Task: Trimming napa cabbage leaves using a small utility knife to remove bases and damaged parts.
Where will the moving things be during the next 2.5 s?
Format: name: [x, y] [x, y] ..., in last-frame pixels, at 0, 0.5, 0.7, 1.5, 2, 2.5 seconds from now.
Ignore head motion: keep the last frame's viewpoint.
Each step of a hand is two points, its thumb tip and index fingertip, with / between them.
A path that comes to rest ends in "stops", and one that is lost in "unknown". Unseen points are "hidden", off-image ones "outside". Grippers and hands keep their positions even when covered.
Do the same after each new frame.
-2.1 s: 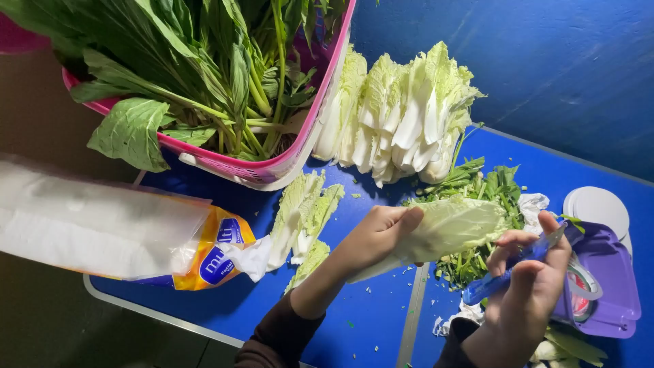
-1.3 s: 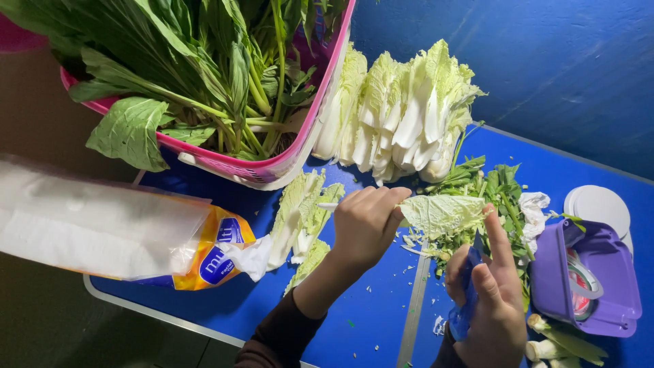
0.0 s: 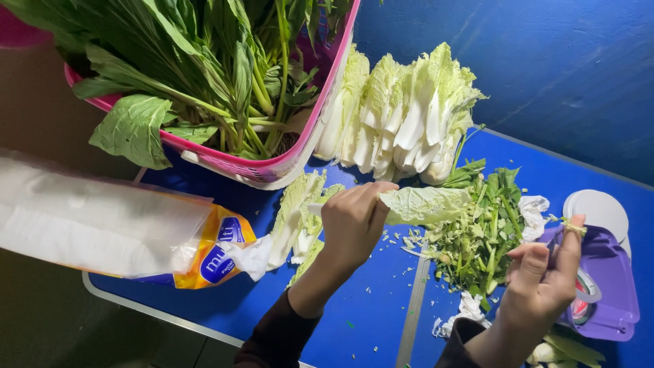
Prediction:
blue utility knife: [547, 248] [518, 251] [525, 258] [548, 260] [537, 256] [542, 257]
napa cabbage leaf: [404, 205] [408, 197] [416, 180] [461, 111] [447, 120] hidden
left hand: [380, 192]/[395, 190] [394, 193]/[389, 191] [389, 183]/[395, 169] [444, 114]/[431, 71] [347, 239]/[344, 216] [321, 273]/[311, 241]
right hand: [541, 244]/[574, 217] [507, 243]/[544, 213] [515, 251]/[544, 215] [542, 259]/[562, 224] [533, 262]/[547, 233] [537, 261]/[551, 223]

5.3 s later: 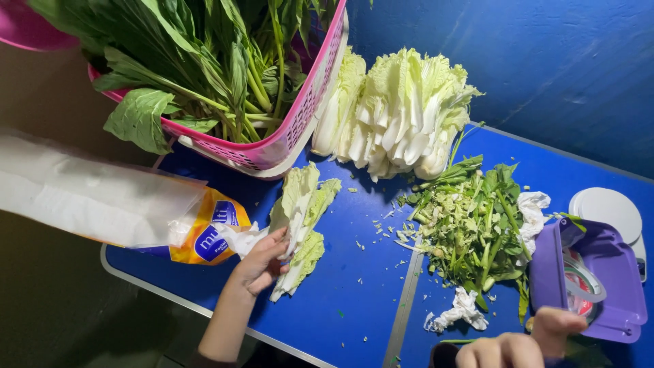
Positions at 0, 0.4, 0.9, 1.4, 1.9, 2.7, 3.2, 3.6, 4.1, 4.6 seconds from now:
blue utility knife: hidden [538, 320] [489, 274] [452, 243] [460, 246] [468, 243] [509, 215] [480, 231] hidden hidden
long napa cabbage leaf: [296, 210] [366, 196] [421, 162] [404, 161] [405, 176] [409, 204] [381, 173] [380, 172] [392, 225] [392, 235]
left hand: [290, 244]/[292, 226] [354, 264]/[357, 239] [373, 215]/[388, 181] [350, 194]/[355, 178] [346, 197]/[355, 188] [345, 209]/[358, 201] [330, 191]/[337, 190] [339, 191]/[337, 201] [341, 222]/[320, 227] [344, 228]/[324, 232]
right hand: [546, 350]/[576, 325] [578, 318]/[551, 270] [510, 273]/[521, 236] [479, 237]/[479, 189] [478, 247]/[516, 198] [484, 238]/[503, 200] [509, 215]/[563, 192] [490, 227]/[506, 187] [495, 245]/[476, 203] [465, 260]/[461, 232]

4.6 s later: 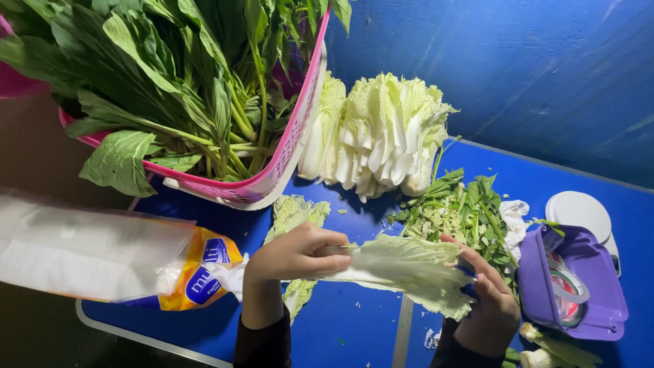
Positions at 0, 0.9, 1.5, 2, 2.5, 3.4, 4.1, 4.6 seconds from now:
blue utility knife: hidden [529, 234] [474, 274] [459, 276] [470, 296] [467, 250] [511, 232] [509, 231]
long napa cabbage leaf: [399, 268] [396, 234] [402, 262] [403, 281] [403, 285] [404, 256] [395, 211] [393, 207]
left hand: [349, 264]/[329, 269] [349, 244]/[327, 252] [350, 260]/[343, 265] [355, 272]/[342, 273] [355, 272]/[347, 273] [355, 256]/[347, 260] [345, 229]/[347, 234] [346, 227]/[345, 230]
right hand: [465, 280]/[457, 252] [521, 242]/[540, 213] [487, 266]/[468, 222] [457, 291]/[452, 253] [485, 299]/[449, 259] [469, 261]/[466, 225] [508, 241]/[509, 228] [508, 239]/[516, 228]

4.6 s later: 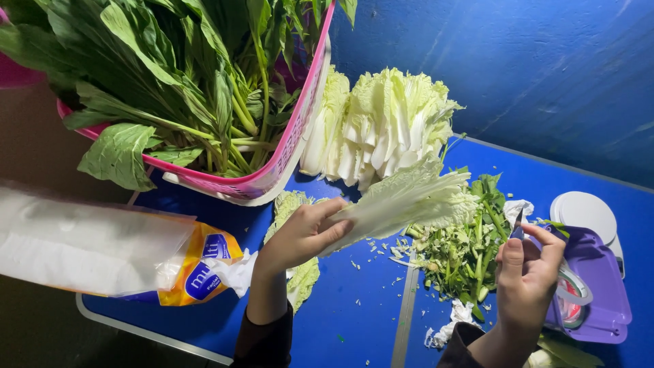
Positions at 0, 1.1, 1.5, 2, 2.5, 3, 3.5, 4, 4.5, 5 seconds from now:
blue utility knife: [516, 230] [516, 229] [520, 232] [518, 231] [518, 236] [513, 240] [525, 244] [521, 247] [494, 244] [440, 250]
long napa cabbage leaf: [399, 204] [407, 204] [381, 181] [382, 170] [358, 139] [388, 97] [368, 103] stops
broad napa cabbage leaf: [287, 206] [287, 206] [287, 206] [287, 206] [287, 206] [287, 206] [287, 206] [293, 221] [368, 225] [434, 213]
left hand: [350, 223]/[348, 227] [357, 222]/[338, 230] [353, 221]/[331, 224] [359, 220]/[360, 199] [360, 186]/[349, 155] [380, 120]/[375, 111] [342, 168]/[331, 170] [289, 229]/[282, 209] [341, 211]/[332, 203] [396, 229]/[394, 189]
right hand: [515, 238]/[524, 228] [514, 238]/[523, 226] [517, 237]/[529, 228] [514, 238]/[524, 225] [517, 243]/[526, 226] [510, 251]/[518, 229] [523, 255]/[529, 233] [518, 258]/[524, 235] [486, 258]/[498, 228] [414, 240]/[453, 206]

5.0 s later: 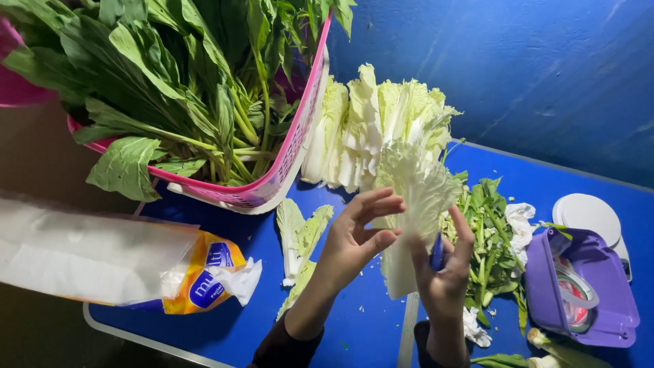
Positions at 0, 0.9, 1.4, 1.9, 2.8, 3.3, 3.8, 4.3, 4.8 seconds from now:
blue utility knife: [437, 252] [432, 257] [426, 262] [446, 233] [441, 236] [489, 230] [433, 252] [431, 243] [470, 229]
broad napa cabbage leaf: [411, 210] [356, 207] [370, 225] [377, 235] [390, 240] [361, 232] [375, 241] [369, 234] [359, 232]
left hand: [392, 232]/[391, 193] [351, 221]/[373, 181] [382, 230]/[382, 191] [381, 238]/[386, 201] [384, 245]/[394, 216] [368, 234]/[376, 207] [375, 237]/[363, 238] [372, 235]/[361, 235] [346, 241]/[353, 233]
right hand: [412, 244]/[449, 209] [432, 242]/[433, 208] [443, 245]/[428, 201] [451, 234]/[452, 202] [444, 244]/[439, 212] [487, 234]/[500, 205] [441, 252]/[431, 214] [437, 248]/[423, 217] [468, 232]/[483, 202]

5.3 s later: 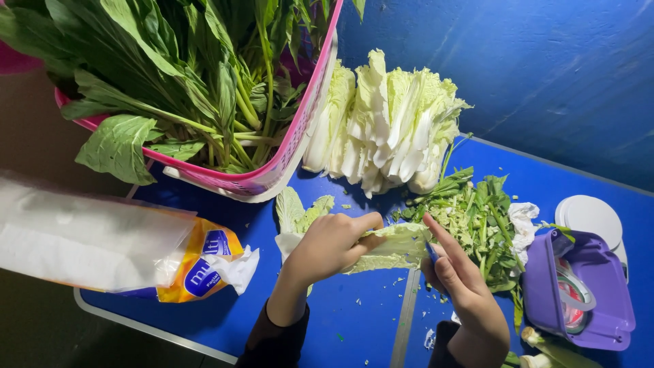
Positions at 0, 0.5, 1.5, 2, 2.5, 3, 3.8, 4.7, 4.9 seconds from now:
blue utility knife: [432, 252] [441, 243] [437, 245] [493, 231] [457, 246] [424, 253] [425, 251] [444, 236] [434, 240]
broad napa cabbage leaf: [381, 248] [385, 246] [383, 246] [378, 234] [374, 235] [379, 224] [379, 225] [370, 216] [378, 223]
left hand: [382, 240]/[366, 236] [376, 240]/[366, 237] [377, 235]/[363, 235] [370, 228]/[362, 221] [359, 231]/[367, 206] [347, 229]/[362, 209] [361, 231]/[365, 210] [358, 216]/[355, 201] [365, 224]/[361, 206]
right hand: [440, 258]/[427, 218] [448, 247]/[440, 215] [441, 255]/[428, 225] [491, 235]/[508, 206] [463, 249]/[461, 212] [428, 260]/[426, 218] [432, 259]/[424, 221] [444, 247]/[440, 217] [437, 250]/[432, 216]

